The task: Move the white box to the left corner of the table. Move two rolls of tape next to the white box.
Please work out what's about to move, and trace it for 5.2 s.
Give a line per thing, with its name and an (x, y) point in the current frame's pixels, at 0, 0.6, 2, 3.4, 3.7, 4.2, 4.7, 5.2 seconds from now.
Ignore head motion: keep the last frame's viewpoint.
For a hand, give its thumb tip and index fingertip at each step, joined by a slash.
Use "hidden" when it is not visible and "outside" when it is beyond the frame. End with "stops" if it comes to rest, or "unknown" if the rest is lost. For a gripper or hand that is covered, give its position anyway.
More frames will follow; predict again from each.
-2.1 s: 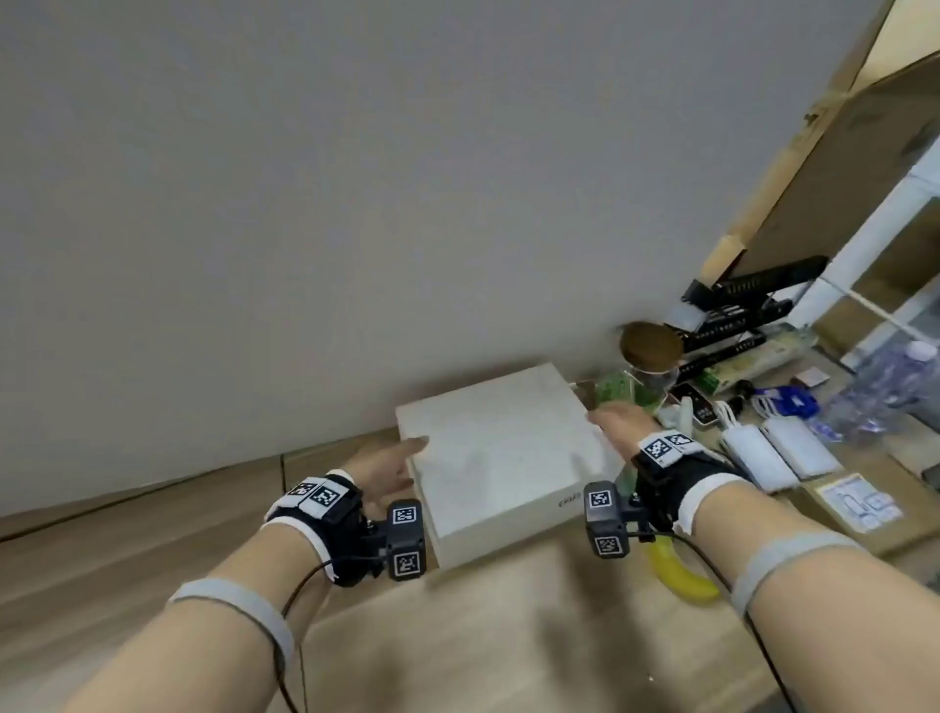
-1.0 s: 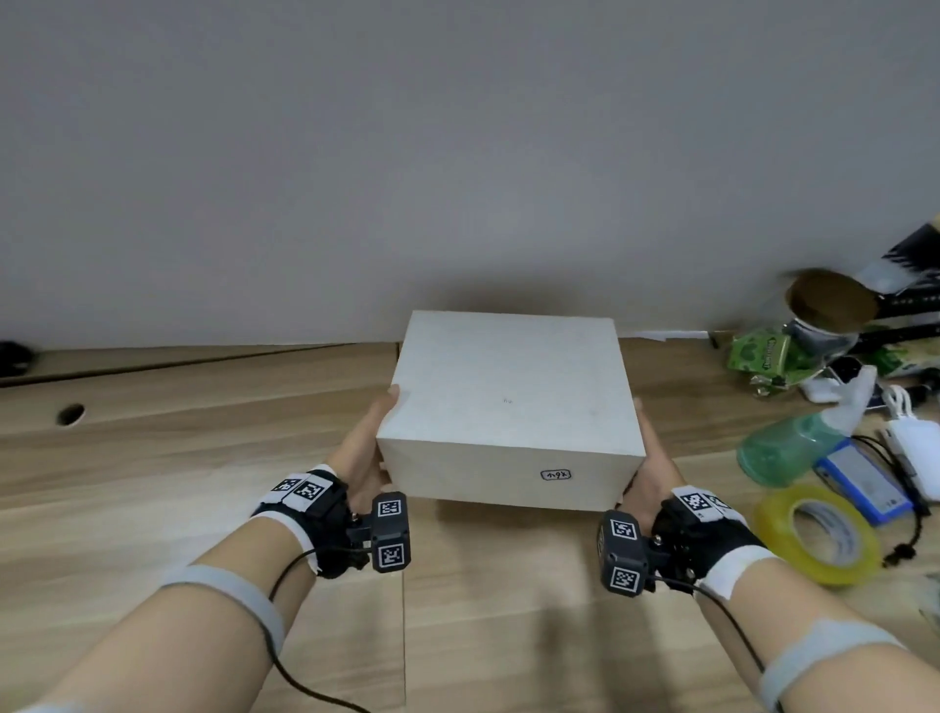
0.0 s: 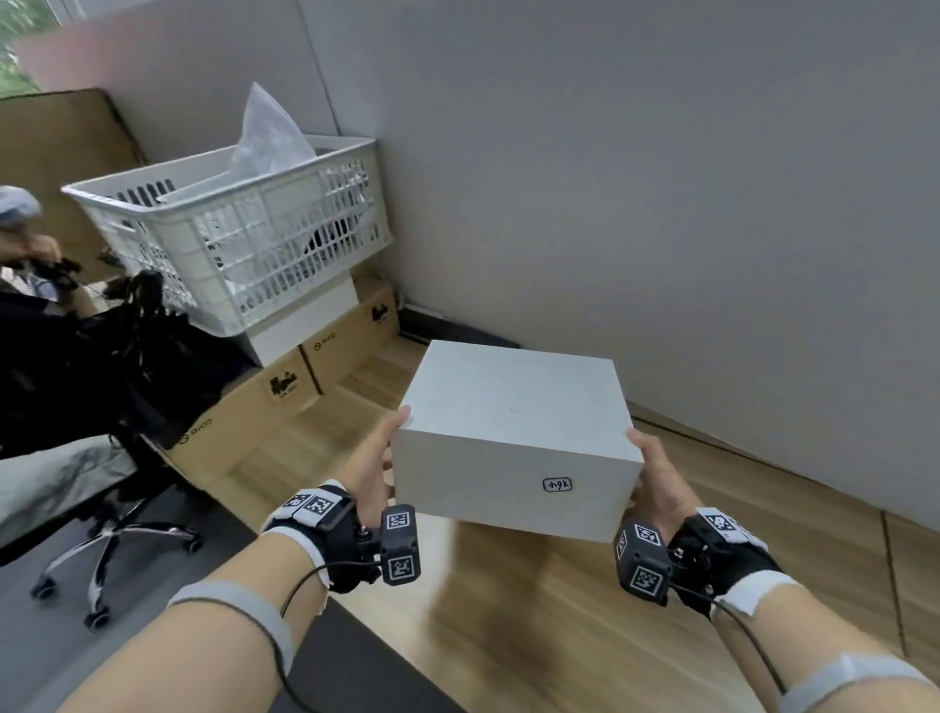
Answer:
white box: (517, 437) (438, 411) (404, 348) stops
yellow tape roll: outside outside outside outside outside outside outside (645, 642)
clear tape roll: hidden hidden hidden hidden hidden hidden outside (864, 685)
left hand: (416, 411)/(428, 445) (370, 372)/(375, 402) (490, 368)/(501, 388) unknown
right hand: (625, 432)/(608, 465) (501, 389)/(493, 418) (586, 386)/(579, 395) unknown

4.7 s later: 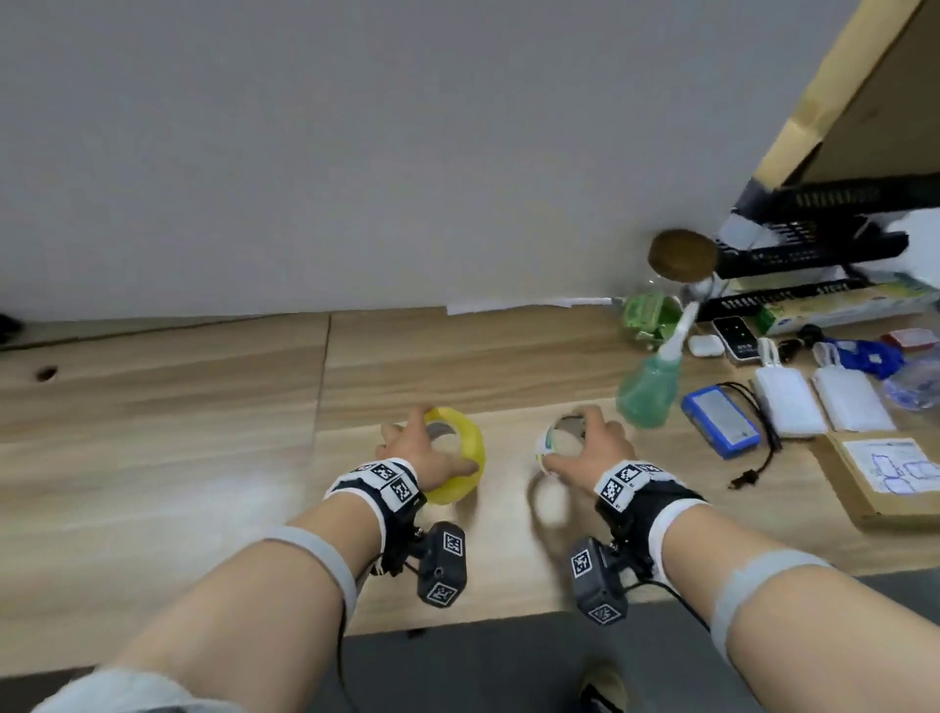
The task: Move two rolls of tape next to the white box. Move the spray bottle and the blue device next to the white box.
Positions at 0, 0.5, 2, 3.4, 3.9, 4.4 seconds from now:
yellow tape roll: (448, 453) outside outside hidden hidden hidden
clear tape roll: (566, 444) (109, 462) outside hidden hidden hidden
left hand: (484, 469)/(434, 410) outside outside (142, 481)/(136, 486) (481, 527)/(485, 526) (638, 425)/(631, 403)
right hand: (542, 460)/(573, 416) (77, 499)/(120, 425) outside (174, 566)/(249, 528) (527, 702)/(580, 677) (719, 550)/(754, 539)

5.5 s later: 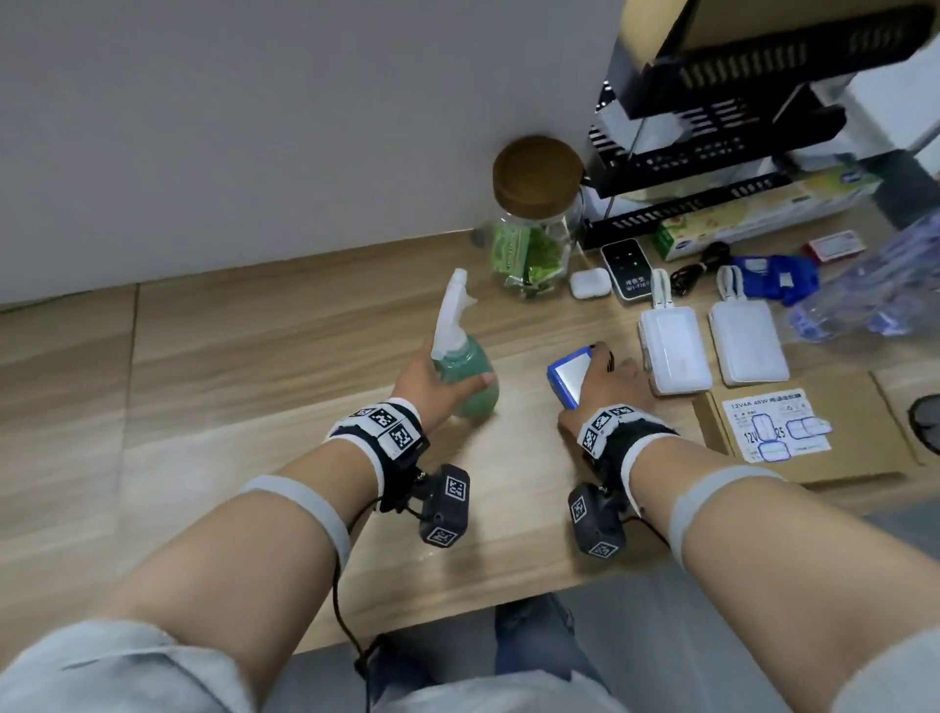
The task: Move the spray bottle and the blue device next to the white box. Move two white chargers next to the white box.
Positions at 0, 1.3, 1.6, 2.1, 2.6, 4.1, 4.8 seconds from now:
green spray bottle: (463, 362) outside outside outside outside hidden hidden
blue device with black cable: (576, 376) outside outside outside outside hidden hidden
left hand: (492, 376)/(458, 352) outside outside outside outside outside (388, 484)/(410, 476)
right hand: (567, 422)/(602, 355) outside outside outside outside outside (469, 678)/(500, 628)

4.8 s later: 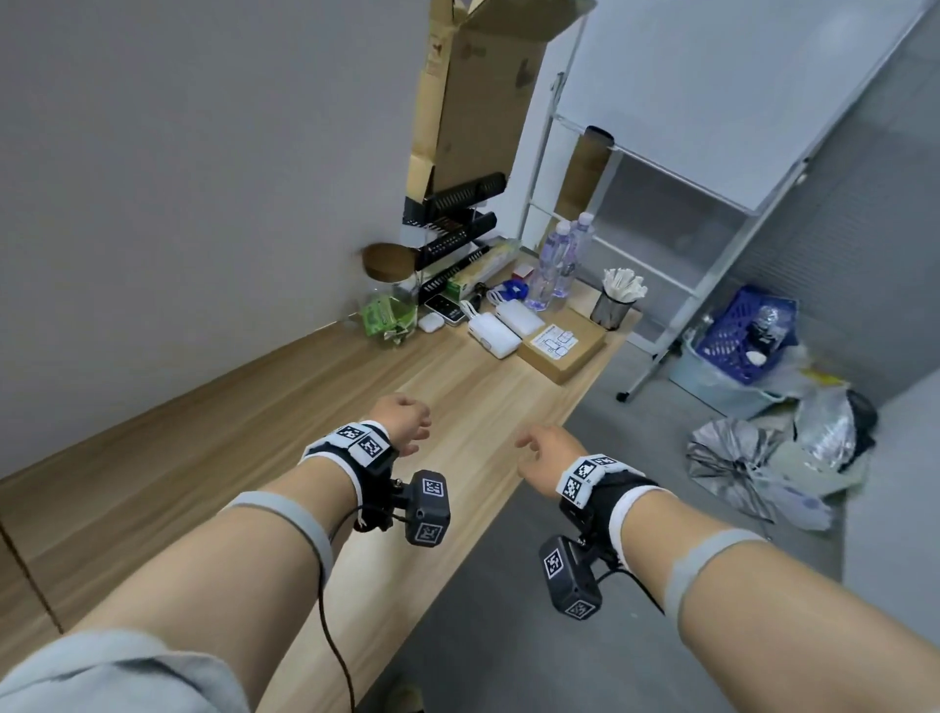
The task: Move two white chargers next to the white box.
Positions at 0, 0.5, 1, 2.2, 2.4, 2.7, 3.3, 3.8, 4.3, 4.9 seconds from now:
white charger with strap: (493, 334) (493, 334) (493, 334) (455, 356) (426, 407) (374, 593) outside hidden hidden hidden
white charger with strap: (520, 318) (520, 318) (520, 318) (470, 321) (440, 353) (368, 486) outside outside outside outside
left hand: (425, 408)/(428, 408) (496, 356)/(496, 357) (510, 335)/(486, 344) (471, 352)/(446, 371) (444, 402)/(418, 422) (391, 573)/(371, 608) outside unknown
right hand: (525, 467)/(520, 449) (572, 374)/(566, 365) (552, 329)/(545, 317) (489, 344)/(475, 332) (465, 377)/(450, 353) (412, 505)/(376, 459) outside outside outside outside

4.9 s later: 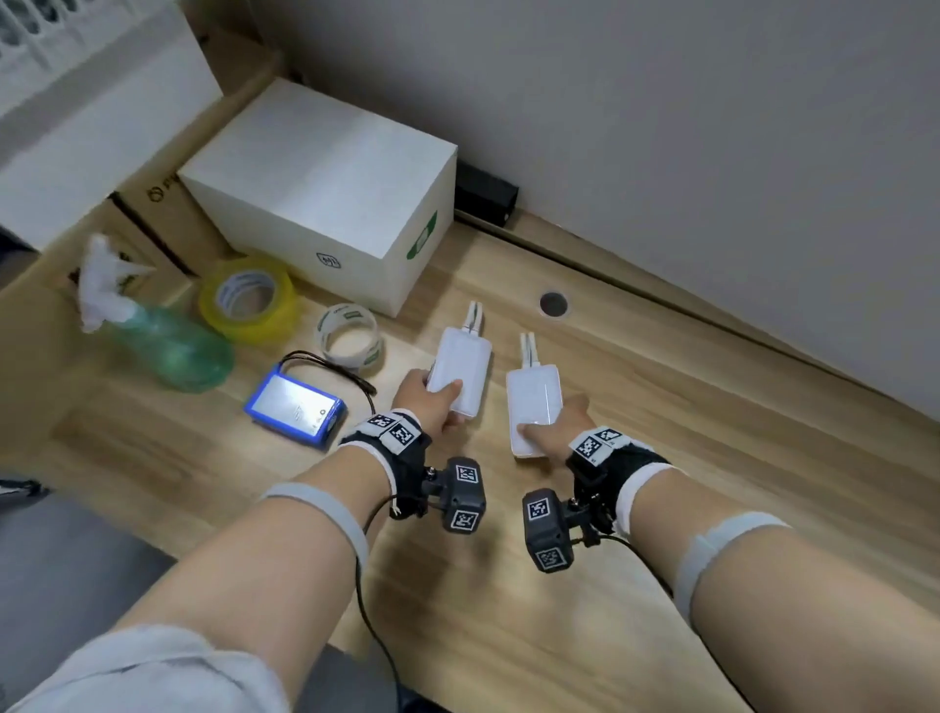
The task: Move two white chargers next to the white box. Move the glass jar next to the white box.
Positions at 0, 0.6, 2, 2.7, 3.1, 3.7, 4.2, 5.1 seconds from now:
white charger with strap: (458, 370) (463, 289) stops
white charger with strap: (535, 407) (511, 304) stops
glass jar with wooden lid: outside outside outside outside outside outside outside (892, 649)
left hand: (458, 384)/(441, 386) (460, 343)/(443, 317) outside outside outside outside outside (824, 605)/(807, 575)
right hand: (519, 426)/(565, 410) (538, 359)/(558, 341) outside outside outside outside outside outside/(864, 602)

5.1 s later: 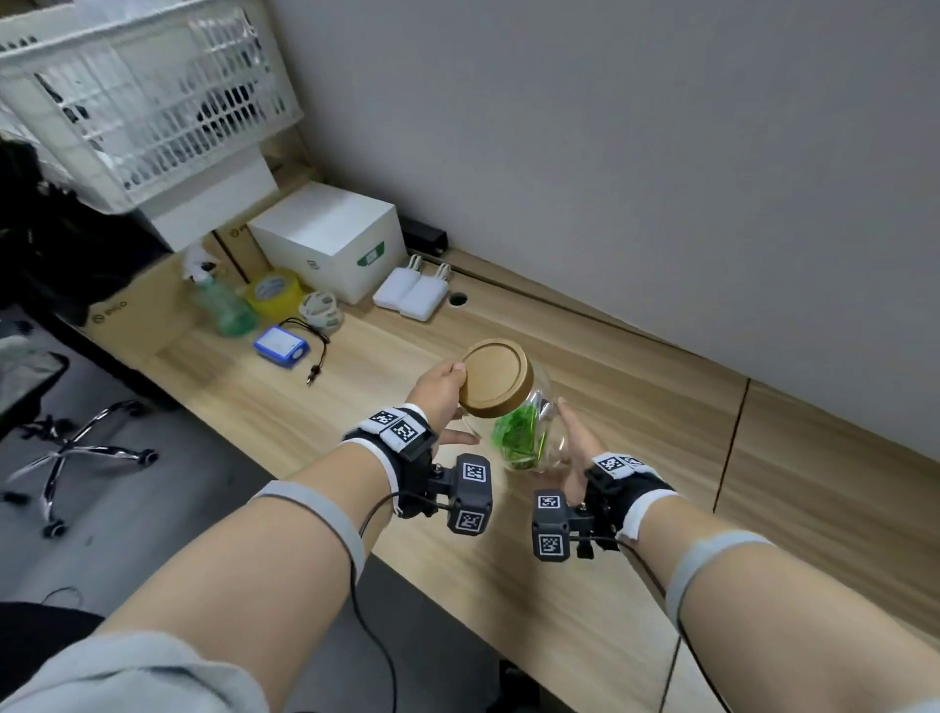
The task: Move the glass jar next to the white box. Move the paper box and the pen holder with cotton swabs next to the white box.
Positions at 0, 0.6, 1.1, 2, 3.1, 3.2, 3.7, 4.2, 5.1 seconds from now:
glass jar with wooden lid: (513, 407) (431, 307) (451, 255) (486, 259) hidden hidden hidden hidden hidden
left hand: (461, 370)/(475, 371) (419, 307)/(424, 296) (446, 272)/(454, 259) (673, 346)/(688, 346) unknown
right hand: (557, 401)/(550, 420) (457, 300)/(468, 330) (463, 267)/(498, 280) (759, 364)/(760, 376) unknown

